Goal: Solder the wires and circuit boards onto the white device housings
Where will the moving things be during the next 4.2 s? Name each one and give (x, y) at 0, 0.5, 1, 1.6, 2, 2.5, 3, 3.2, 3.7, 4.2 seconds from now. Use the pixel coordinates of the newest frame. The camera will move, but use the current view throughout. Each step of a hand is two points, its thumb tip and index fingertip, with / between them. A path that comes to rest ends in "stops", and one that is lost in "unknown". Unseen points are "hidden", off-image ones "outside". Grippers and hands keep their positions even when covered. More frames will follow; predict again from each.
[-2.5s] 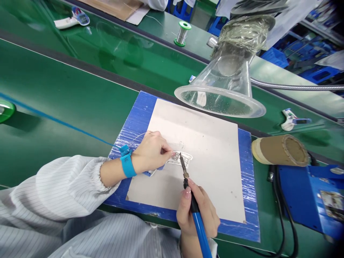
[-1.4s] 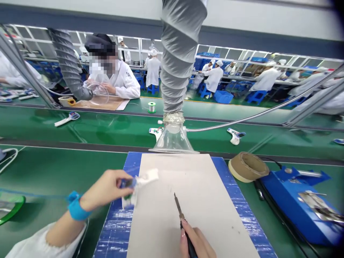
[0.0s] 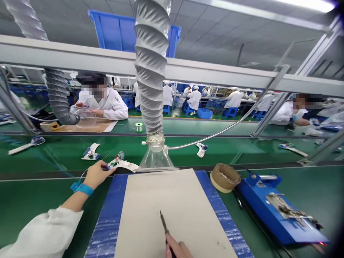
blue soldering iron: hidden (177, 257) outside outside outside outside outside outside outside outside
white housing with circuit board: (121, 163) (147, 239) (150, 235) stops
thin solder wire: (106, 156) (122, 186) (156, 253) (139, 225) (142, 226) (142, 226) (143, 225) stops
left hand: (115, 169)/(108, 169) outside/(126, 241) (147, 252)/outside (133, 228)/(132, 233) (134, 226)/(133, 234) (135, 226)/(134, 234) (136, 223)/(135, 231) stops

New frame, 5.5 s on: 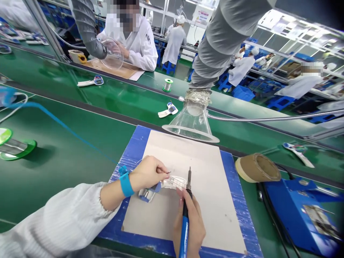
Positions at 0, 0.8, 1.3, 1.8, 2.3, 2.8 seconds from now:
blue soldering iron: (187, 208) (188, 221) (187, 222) (187, 222) (190, 222) (189, 219)
left hand: (169, 177)/(168, 178) (166, 180)/(167, 186) stops
right hand: (180, 202)/(183, 188) (184, 215)/(183, 206) (182, 214)/(182, 205) (183, 213)/(182, 204) (185, 215)/(184, 206) (185, 211)/(183, 203)

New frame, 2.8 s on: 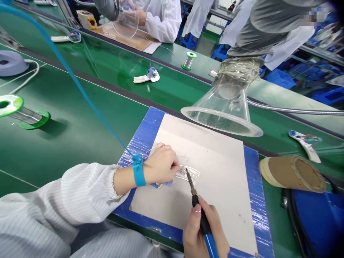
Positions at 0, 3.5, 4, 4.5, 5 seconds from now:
blue soldering iron: (202, 216) hidden hidden hidden (232, 122)
white housing with circuit board: (181, 174) (113, 62) stops
white housing with circuit board: (306, 145) (306, 145) (306, 145) (306, 145) (242, 103)
left hand: (178, 168)/(176, 172) (152, 108)/(156, 103) (152, 108)/(156, 108) stops

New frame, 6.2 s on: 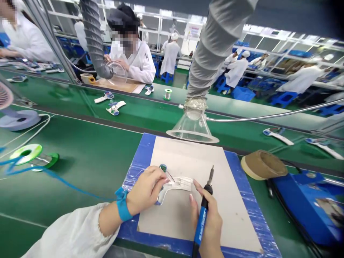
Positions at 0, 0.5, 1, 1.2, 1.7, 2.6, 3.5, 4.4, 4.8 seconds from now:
blue soldering iron: (204, 206) (204, 210) (212, 210) (206, 211) (202, 218) (203, 216) (200, 218) (199, 217) (191, 203)
thin solder wire: (172, 182) (180, 192) (170, 175) (169, 177) (169, 177) (169, 178) (170, 175) (170, 175) hidden
left hand: (164, 178)/(167, 182) (173, 189)/(174, 193) (164, 174)/(163, 178) (160, 174)/(159, 178) (160, 175)/(159, 178) (161, 174)/(159, 178) (164, 174)/(161, 179) (163, 172)/(159, 177) (164, 165)/(172, 168)
right hand: (190, 195)/(196, 185) (192, 200)/(196, 197) (202, 203)/(206, 193) (203, 208)/(204, 198) (198, 213)/(198, 211) (200, 211)/(200, 209) (195, 211)/(196, 205) (193, 208)/(195, 202) (185, 196)/(185, 184)

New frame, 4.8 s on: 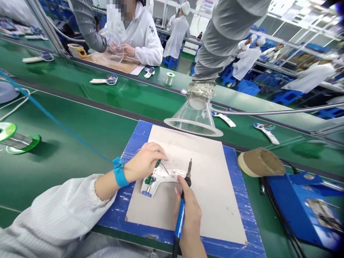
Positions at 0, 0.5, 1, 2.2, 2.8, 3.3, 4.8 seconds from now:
blue soldering iron: (184, 197) (179, 198) (180, 199) (197, 208) (193, 213) stops
left hand: (159, 157)/(167, 160) (155, 167)/(156, 174) (167, 168)/(167, 171) (170, 172)/(171, 175) (170, 171)/(170, 175) stops
right hand: (178, 190)/(180, 177) (175, 192)/(178, 175) (177, 192)/(180, 176) (188, 199)/(194, 187) (188, 206)/(188, 195) (189, 205)/(188, 196) (185, 203)/(185, 191)

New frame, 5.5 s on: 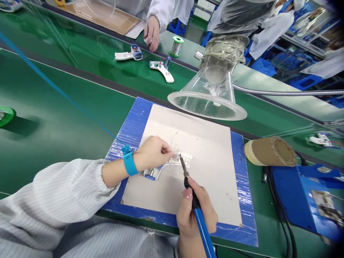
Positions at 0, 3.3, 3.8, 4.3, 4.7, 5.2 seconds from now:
blue soldering iron: (194, 201) hidden hidden (185, 173) (179, 176) (186, 198)
white housing with circuit board: hidden hidden hidden (160, 135) (162, 154) (165, 166)

